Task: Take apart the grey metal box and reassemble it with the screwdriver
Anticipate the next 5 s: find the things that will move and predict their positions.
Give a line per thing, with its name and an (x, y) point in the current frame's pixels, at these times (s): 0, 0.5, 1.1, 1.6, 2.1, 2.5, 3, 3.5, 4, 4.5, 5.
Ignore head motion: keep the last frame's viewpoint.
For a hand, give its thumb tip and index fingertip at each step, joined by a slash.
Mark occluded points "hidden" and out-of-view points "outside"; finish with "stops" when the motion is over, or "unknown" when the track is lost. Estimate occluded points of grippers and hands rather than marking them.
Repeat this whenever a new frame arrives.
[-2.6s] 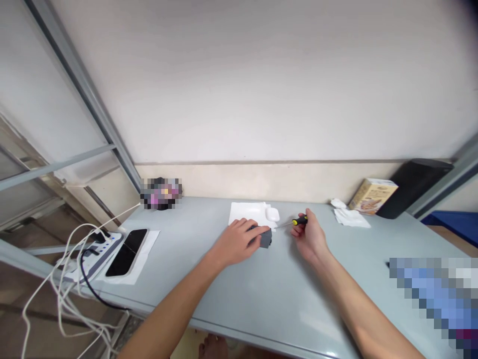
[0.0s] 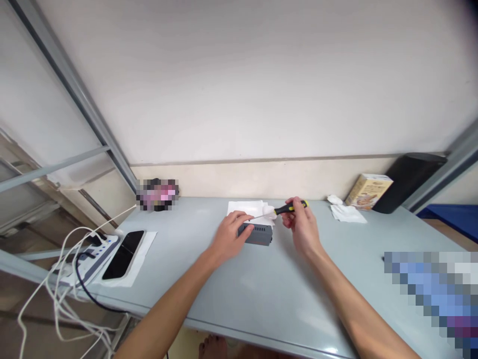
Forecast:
black and yellow screwdriver: (283, 209) (277, 209) (271, 211) (274, 213) (275, 213) (277, 211) (277, 211) (278, 210) (289, 204) stops
left hand: (250, 225)/(254, 221) (231, 211)/(228, 221) (231, 220)/(234, 220) (232, 221)/(234, 221) (233, 217)/(238, 218) (243, 222)/(245, 223) (228, 219)/(231, 221) (229, 221)/(232, 222) (249, 236)/(250, 225) (245, 228)/(248, 224) (246, 231)/(250, 229)
right hand: (295, 197)/(288, 205) (287, 200)/(280, 205) (280, 203)/(274, 209) (282, 203)/(277, 209) (284, 202)/(279, 208) (287, 200)/(281, 207) (287, 200)/(281, 207) (288, 200)/(282, 206) (302, 197)/(295, 202) stops

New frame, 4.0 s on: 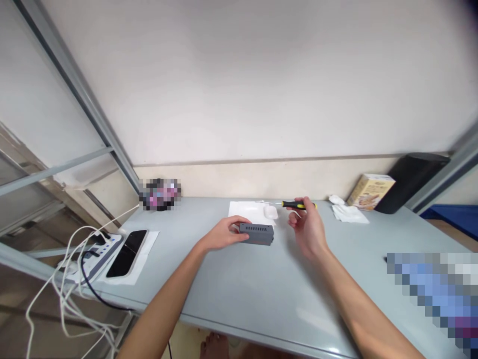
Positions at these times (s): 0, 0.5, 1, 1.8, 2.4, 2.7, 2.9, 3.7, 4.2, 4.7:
black and yellow screwdriver: (291, 204) (292, 206) (291, 207) (293, 206) (278, 212) (272, 215) stops
left hand: (251, 235)/(252, 225) (247, 227)/(250, 223) (248, 230)/(252, 229) (253, 243)/(252, 232) (241, 219)/(246, 228) (239, 220)/(245, 223) (239, 226)/(246, 224) (237, 231)/(247, 228) stops
right hand: (304, 197)/(297, 202) (302, 197)/(297, 203) (304, 196)/(296, 203) (304, 197)/(298, 203) (288, 200)/(281, 207) (280, 204)/(275, 211) stops

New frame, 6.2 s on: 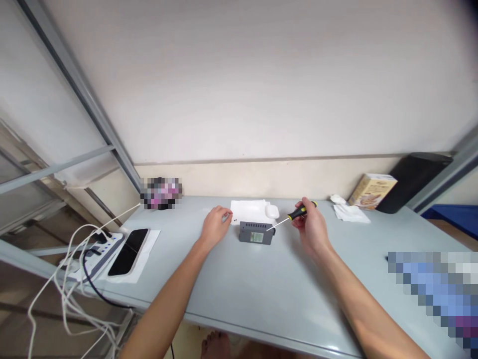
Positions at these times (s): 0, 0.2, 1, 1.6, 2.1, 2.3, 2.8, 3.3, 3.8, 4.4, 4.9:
black and yellow screwdriver: (295, 213) (298, 214) (297, 214) (297, 214) (287, 211) (283, 211) (296, 213) (297, 214) (285, 210) stops
left hand: (230, 216)/(232, 217) (232, 219)/(234, 220) (236, 213)/(242, 214) (246, 223)/(252, 225) (251, 226)/(254, 224) (250, 224)/(252, 226) (246, 221)/(249, 227) (247, 222)/(249, 228) (252, 226)/(253, 224) (238, 212)/(241, 215) (232, 219)/(234, 220)
right hand: (302, 196)/(298, 208) (304, 198)/(302, 209) (302, 200)/(301, 209) (301, 200)/(300, 209) (295, 197)/(292, 207) (290, 198)/(286, 207) (301, 197)/(299, 208) (302, 198)/(301, 209) (294, 197)/(290, 206) stops

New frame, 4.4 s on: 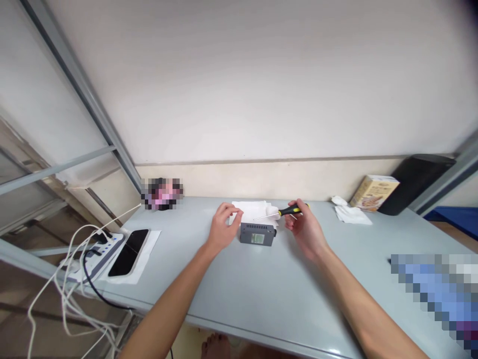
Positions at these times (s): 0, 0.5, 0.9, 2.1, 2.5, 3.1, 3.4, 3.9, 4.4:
black and yellow screwdriver: (287, 210) (289, 210) (290, 210) (276, 216) (274, 216) (273, 217) stops
grey metal box with circuit board: (257, 234) (257, 234) (257, 234) (267, 241) (269, 240) (271, 245) stops
left hand: (239, 213)/(242, 216) (233, 220)/(235, 221) (234, 220)/(236, 220) (262, 239)/(265, 232) (266, 246)/(271, 234) (268, 254)/(278, 239) (268, 258)/(276, 242) (265, 267)/(273, 246) (265, 267)/(273, 248)
right hand: (295, 199)/(291, 206) (297, 198)/(294, 206) (297, 198)/(294, 206) (285, 206)/(282, 212) (282, 205)/(279, 211) (280, 206)/(278, 212) (279, 206)/(275, 212) (278, 208)/(273, 213) (270, 213)/(269, 212)

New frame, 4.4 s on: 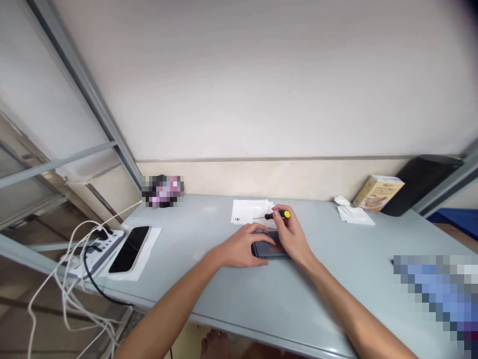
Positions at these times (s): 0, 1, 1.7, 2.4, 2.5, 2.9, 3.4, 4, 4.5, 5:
black and yellow screwdriver: (272, 215) (280, 228) (282, 229) (285, 227) (286, 228) (288, 229) (280, 225) (279, 228) (267, 226) (262, 225)
grey metal box with circuit board: (270, 246) (265, 246) (260, 246) (253, 246) stops
grey metal box cover: hidden (277, 246) (281, 246) (284, 248) (288, 249) (292, 250) (291, 248) (286, 249) (282, 251) (282, 251)
left hand: (267, 265)/(276, 247) (259, 250)/(268, 233) (253, 250)/(267, 232) (243, 246)/(260, 233) (242, 244)/(258, 233) (239, 243)/(254, 236) (238, 242)/(253, 237) (239, 241)/(254, 238) (239, 239)/(253, 236) (240, 238)/(252, 235)
right hand: (274, 211)/(272, 210) (283, 213)/(283, 222) (285, 213)/(285, 222) (287, 210)/(287, 221) (286, 211)/(287, 221) (288, 212)/(289, 221) (281, 212)/(280, 220) (280, 212)/(279, 222) (267, 218)/(268, 223) (263, 220)/(262, 222)

